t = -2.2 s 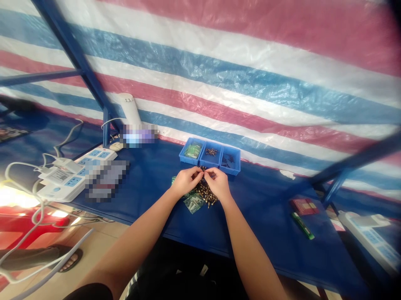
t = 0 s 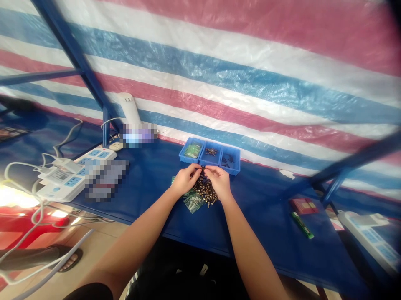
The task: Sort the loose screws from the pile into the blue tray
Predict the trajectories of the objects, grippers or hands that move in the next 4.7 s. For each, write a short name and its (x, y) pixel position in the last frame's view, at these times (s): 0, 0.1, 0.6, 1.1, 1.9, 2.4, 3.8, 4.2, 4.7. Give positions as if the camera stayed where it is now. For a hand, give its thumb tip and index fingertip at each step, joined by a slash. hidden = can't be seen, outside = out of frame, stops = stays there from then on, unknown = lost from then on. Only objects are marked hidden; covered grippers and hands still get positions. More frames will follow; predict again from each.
small black screw: (203, 168) (203, 168) (202, 168) (202, 168) (203, 168) (202, 168) (205, 168) (205, 169) (227, 163)
right hand: (206, 170)/(206, 167) (205, 170)/(205, 167) (205, 171)/(204, 168) (205, 171)/(204, 168) (204, 171)/(204, 169) (204, 171)/(203, 168) (208, 168)/(207, 168) (207, 169)/(206, 169) (231, 163)/(230, 164)

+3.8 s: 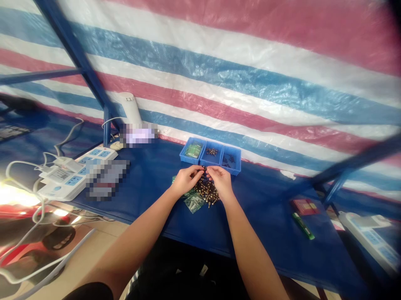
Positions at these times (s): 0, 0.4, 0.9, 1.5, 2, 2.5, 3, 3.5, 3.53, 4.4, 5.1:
small black screw: (206, 168) (205, 169) (228, 164) hidden hidden hidden hidden hidden hidden hidden hidden
right hand: (209, 168)/(207, 168) (208, 169)/(207, 169) (231, 163)/(230, 164) (211, 178)/(209, 178) (209, 178)/(207, 178) (210, 177)/(209, 177) (213, 169)/(211, 170) (207, 172)/(205, 169) stops

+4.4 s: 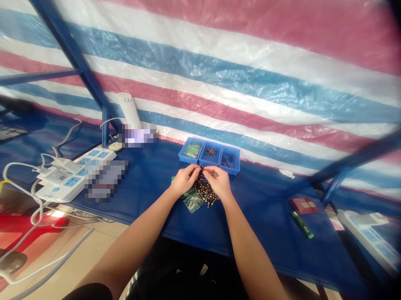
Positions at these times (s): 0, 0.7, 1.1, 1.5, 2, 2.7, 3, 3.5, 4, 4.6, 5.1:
small black screw: (202, 168) (203, 168) (203, 168) (203, 168) (202, 169) (224, 163) hidden hidden hidden hidden hidden
right hand: (205, 171)/(204, 169) (205, 171)/(204, 168) (205, 171)/(205, 167) (205, 171)/(204, 167) (205, 171)/(204, 167) (223, 164)/(224, 162) (220, 166)/(219, 162) (201, 179)/(198, 179) (207, 170)/(208, 167) (205, 171)/(205, 171) (202, 173)/(202, 168)

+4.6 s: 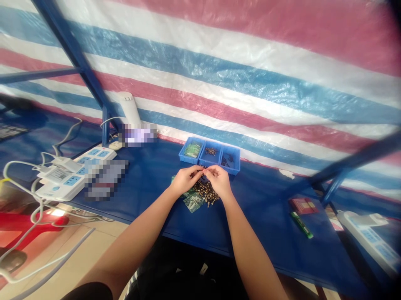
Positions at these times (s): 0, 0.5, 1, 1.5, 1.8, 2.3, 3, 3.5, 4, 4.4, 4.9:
left hand: (202, 173)/(204, 170) (200, 171)/(203, 171) (201, 172)/(203, 168) (200, 172)/(201, 173) (200, 172)/(202, 168) (201, 172)/(202, 169) (200, 171)/(201, 169) (199, 170)/(197, 177) (199, 170)/(197, 177) (199, 170)/(197, 177) (201, 172)/(202, 170)
right hand: (205, 171)/(206, 171) (203, 172)/(203, 168) (205, 171)/(203, 167) (202, 173)/(201, 168) (205, 171)/(203, 168) (205, 171)/(203, 167) (204, 172)/(203, 167) (209, 169)/(211, 157) (205, 177)/(201, 172) (205, 178)/(204, 178) (204, 172)/(204, 170)

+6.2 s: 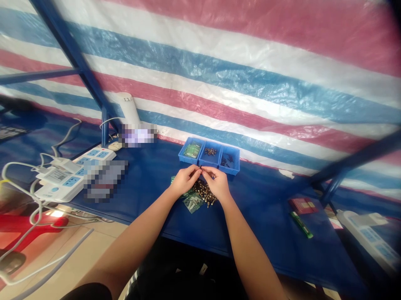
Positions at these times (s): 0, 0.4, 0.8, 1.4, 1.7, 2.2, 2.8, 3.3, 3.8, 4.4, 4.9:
right hand: (204, 172)/(202, 168) (203, 173)/(201, 168) (202, 174)/(200, 169) (204, 172)/(202, 168) (203, 173)/(201, 168) (204, 171)/(202, 168) (202, 174)/(201, 168) (202, 174)/(201, 168) (203, 173)/(201, 169) (203, 173)/(201, 169) (208, 170)/(213, 156)

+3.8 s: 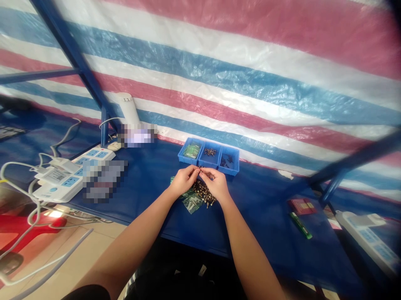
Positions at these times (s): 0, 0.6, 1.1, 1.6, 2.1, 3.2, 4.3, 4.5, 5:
small black screw: hidden hidden hidden hidden (202, 168) (200, 168) (220, 166) hidden hidden
right hand: (202, 173)/(200, 169) (202, 173)/(200, 169) (208, 170)/(212, 156) (207, 178)/(206, 176) (206, 172)/(202, 171) (204, 172)/(202, 168) (220, 164)/(221, 164) (224, 164)/(226, 160) (221, 179)/(219, 179)

